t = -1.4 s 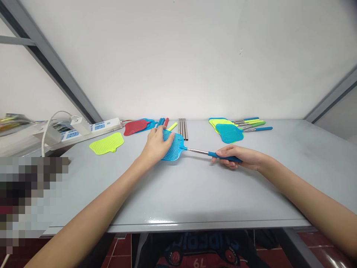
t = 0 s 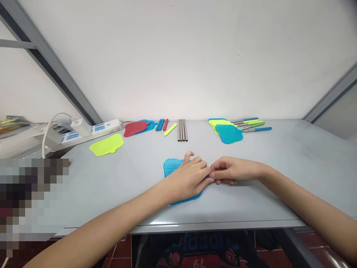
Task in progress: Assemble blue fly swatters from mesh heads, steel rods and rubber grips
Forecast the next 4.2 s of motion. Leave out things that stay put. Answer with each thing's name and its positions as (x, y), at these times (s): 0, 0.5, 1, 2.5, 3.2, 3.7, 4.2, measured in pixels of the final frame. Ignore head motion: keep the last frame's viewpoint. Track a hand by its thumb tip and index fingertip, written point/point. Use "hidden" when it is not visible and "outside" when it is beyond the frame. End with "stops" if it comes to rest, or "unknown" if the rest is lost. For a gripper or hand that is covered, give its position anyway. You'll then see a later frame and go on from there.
blue fly swatter with telescopic steel rod: (189, 179) (187, 179) (181, 174) (170, 159) (170, 144) (165, 141) (164, 151)
left hand: (214, 180)/(209, 180) (210, 176)/(208, 182) (205, 173)/(203, 179) (204, 172)/(198, 176) (198, 157)/(193, 163) (194, 155)/(186, 162) (196, 163)/(192, 168)
right hand: (212, 177)/(219, 184) (209, 175)/(213, 184) (204, 173)/(213, 182) (207, 171)/(217, 177) (204, 159)/(214, 167) (205, 159)/(214, 168) (209, 164)/(216, 174)

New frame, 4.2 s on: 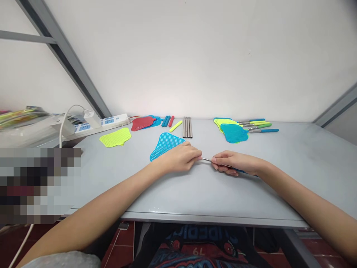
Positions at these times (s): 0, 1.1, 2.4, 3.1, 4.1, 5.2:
blue fly swatter with telescopic steel rod: (170, 145) (169, 148) (163, 143) (164, 143) (160, 129) (152, 133)
left hand: (200, 158)/(195, 163) (212, 164)/(204, 166) (209, 162)/(204, 163) (213, 166)/(202, 167) (209, 159)/(190, 156) (209, 162)/(195, 161)
right hand: (212, 160)/(219, 170) (210, 161)/(216, 171) (210, 159)/(212, 168) (209, 161)/(214, 171) (209, 156)/(210, 166) (209, 158)/(213, 170)

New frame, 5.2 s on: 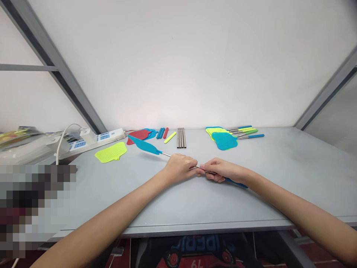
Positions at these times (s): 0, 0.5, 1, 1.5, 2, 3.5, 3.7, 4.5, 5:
blue fly swatter with telescopic steel rod: (148, 147) (148, 147) (149, 145) (149, 149) (147, 143) (143, 127) (142, 127) (140, 132) (144, 143)
left hand: (203, 170)/(189, 171) (203, 171)/(189, 170) (203, 171)/(195, 173) (205, 173)/(193, 174) (205, 170)/(190, 169) (189, 153)/(178, 156) (186, 152)/(176, 155) (188, 156)/(174, 161) (203, 167)/(195, 173)
right hand: (201, 166)/(206, 177) (201, 165)/(207, 177) (202, 167)/(208, 176) (201, 167)/(209, 178) (201, 164)/(208, 175) (196, 158)/(194, 168) (196, 158)/(194, 168) (200, 165)/(199, 176) (200, 171)/(204, 178)

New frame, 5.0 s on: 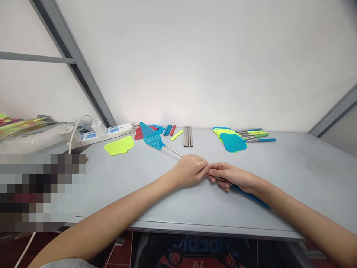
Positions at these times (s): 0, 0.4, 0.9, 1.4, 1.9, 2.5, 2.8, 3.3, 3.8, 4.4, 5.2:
blue fly swatter with telescopic steel rod: (152, 138) (153, 139) (160, 128) (159, 125) (152, 123) (146, 125) (150, 129) (144, 130) (141, 135) (134, 156) (137, 117)
left hand: (210, 168)/(201, 173) (212, 168)/(203, 174) (206, 159)/(194, 164) (196, 151)/(187, 156) (189, 145)/(181, 152) (184, 144)/(175, 151) (188, 145)/(180, 155) (188, 142)/(179, 153) (193, 149)/(183, 157) (209, 171)/(202, 172) (206, 160)/(196, 159)
right hand: (208, 171)/(211, 179) (210, 173)/(213, 178) (204, 166)/(208, 172) (201, 164)/(203, 168) (201, 167)/(205, 170) (206, 170)/(210, 176) (211, 168)/(209, 178) (215, 168)/(213, 177) (218, 165)/(217, 173) (215, 170)/(219, 178) (209, 160)/(218, 170)

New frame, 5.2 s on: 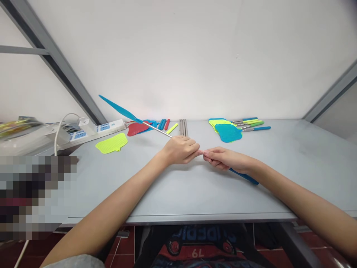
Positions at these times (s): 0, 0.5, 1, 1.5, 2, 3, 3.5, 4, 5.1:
blue fly swatter with telescopic steel rod: (124, 112) (123, 111) (117, 116) (115, 119) (102, 117) (105, 134) (114, 138) (112, 141) (113, 105)
left hand: (201, 152)/(191, 152) (194, 150)/(184, 148) (185, 147)/(176, 146) (181, 143)/(173, 144) (187, 140)/(178, 145) (206, 161)/(204, 162) (204, 167)/(206, 169) (206, 167)/(205, 169) (193, 148)/(188, 152)
right hand: (204, 152)/(213, 162) (202, 151)/(211, 162) (203, 153)/(211, 162) (207, 151)/(216, 160) (216, 150)/(220, 161) (211, 160)/(211, 167) (210, 164)/(222, 173) (210, 164)/(219, 173) (205, 154)/(214, 165)

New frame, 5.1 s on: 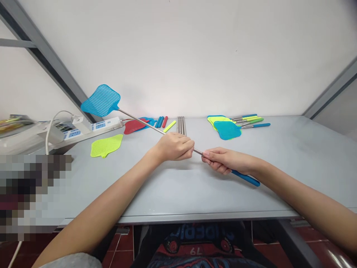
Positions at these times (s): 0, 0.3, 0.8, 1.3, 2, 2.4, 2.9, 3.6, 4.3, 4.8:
blue fly swatter with telescopic steel rod: (103, 101) (92, 104) (78, 104) (61, 104) (54, 124) (62, 122) (74, 119) (82, 126) (94, 117) (76, 113)
left hand: (190, 146)/(185, 150) (183, 143)/(179, 147) (171, 140)/(169, 146) (186, 146)/(172, 146) (183, 139)/(177, 142) (174, 138)/(183, 135) (171, 143)/(184, 136) (177, 141)/(185, 136) (189, 156)/(195, 143) (195, 147)/(193, 142)
right hand: (203, 152)/(212, 163) (205, 153)/(215, 162) (206, 154)/(217, 163) (213, 138)/(208, 144) (215, 136)/(205, 134) (214, 139)/(207, 138) (212, 138)/(206, 140) (215, 135)/(207, 135) (219, 135)/(213, 134) (226, 131)/(221, 132)

